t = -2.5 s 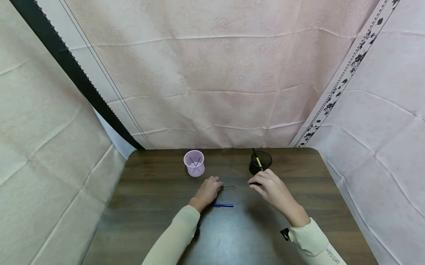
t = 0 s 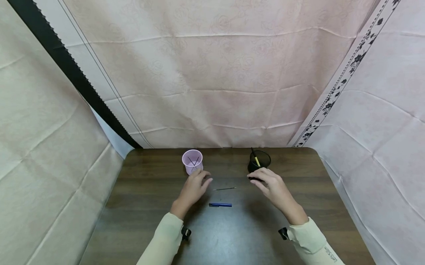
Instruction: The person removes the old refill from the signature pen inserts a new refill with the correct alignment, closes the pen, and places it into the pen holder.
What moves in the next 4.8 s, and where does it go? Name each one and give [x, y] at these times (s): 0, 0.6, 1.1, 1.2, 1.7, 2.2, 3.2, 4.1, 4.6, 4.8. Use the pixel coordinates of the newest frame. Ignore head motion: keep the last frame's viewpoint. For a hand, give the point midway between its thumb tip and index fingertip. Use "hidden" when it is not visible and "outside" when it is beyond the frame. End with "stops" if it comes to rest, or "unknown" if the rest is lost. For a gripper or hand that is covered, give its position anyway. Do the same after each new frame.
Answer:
thin pen refill with clear end: [196, 161] [196, 161] [196, 161] [196, 161] hidden hidden hidden hidden [200, 154] [201, 154]
left hand: [210, 178] [191, 161] [192, 155] [193, 155] [196, 157] [195, 159] [195, 161] [195, 160] [200, 152] [201, 151]

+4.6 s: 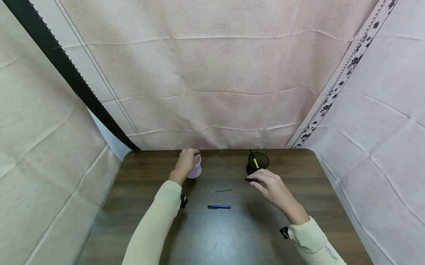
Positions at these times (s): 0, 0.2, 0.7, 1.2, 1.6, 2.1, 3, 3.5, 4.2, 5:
thin pen refill with clear end: [199, 155] [200, 155] [207, 156] [220, 163] [227, 169] [236, 174] [239, 177] [239, 177] [233, 178] [234, 178]
left hand: [199, 154] [200, 153] [207, 158] [217, 165] [223, 170] [229, 173] [235, 176] [237, 178] [225, 179] [227, 178]
right hand: [247, 181] [249, 179] [249, 175] [249, 173] [247, 173] [245, 174] [242, 178] stops

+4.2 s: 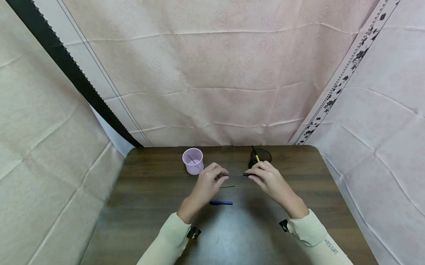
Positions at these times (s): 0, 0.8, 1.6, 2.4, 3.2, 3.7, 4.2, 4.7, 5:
blue pen barrel: [222, 203] [222, 203] [222, 203] [222, 203] [222, 203] [222, 203] [225, 206] [225, 199] [223, 193]
left hand: [227, 176] [229, 175] [235, 177] [233, 177] [227, 196] [223, 202] [222, 203] [221, 200] [220, 194]

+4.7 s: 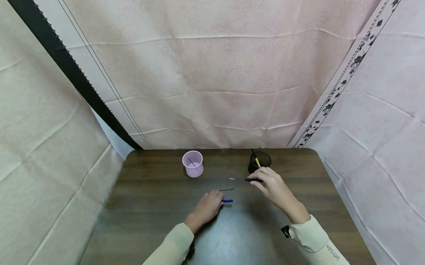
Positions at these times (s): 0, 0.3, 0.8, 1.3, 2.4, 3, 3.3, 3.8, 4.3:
blue pen barrel: [226, 201] [225, 195] [222, 187] [222, 182] [224, 181] [228, 181] [231, 181] stops
left hand: [221, 202] [220, 196] [218, 189] [218, 184] [220, 181] [224, 181] stops

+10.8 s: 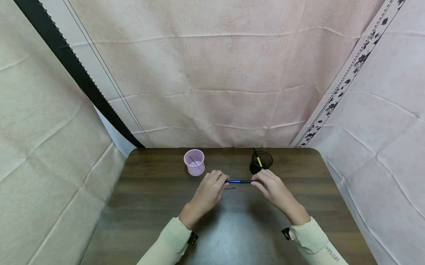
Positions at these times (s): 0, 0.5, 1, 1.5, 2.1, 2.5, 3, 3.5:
black pen grip section: [247, 182] [247, 182] [247, 181] [247, 184] [249, 182] [254, 178] [268, 163] [277, 157]
blue pen barrel: [233, 182] [233, 181] [233, 181] [234, 184] [237, 182] [237, 179] [252, 163] [263, 158]
left hand: [227, 181] [228, 181] [228, 181] [229, 183] [231, 181] [228, 180] [217, 176] [214, 188]
right hand: [250, 183] [250, 183] [250, 183] [250, 185] [246, 182] [250, 178] [267, 163] [277, 157]

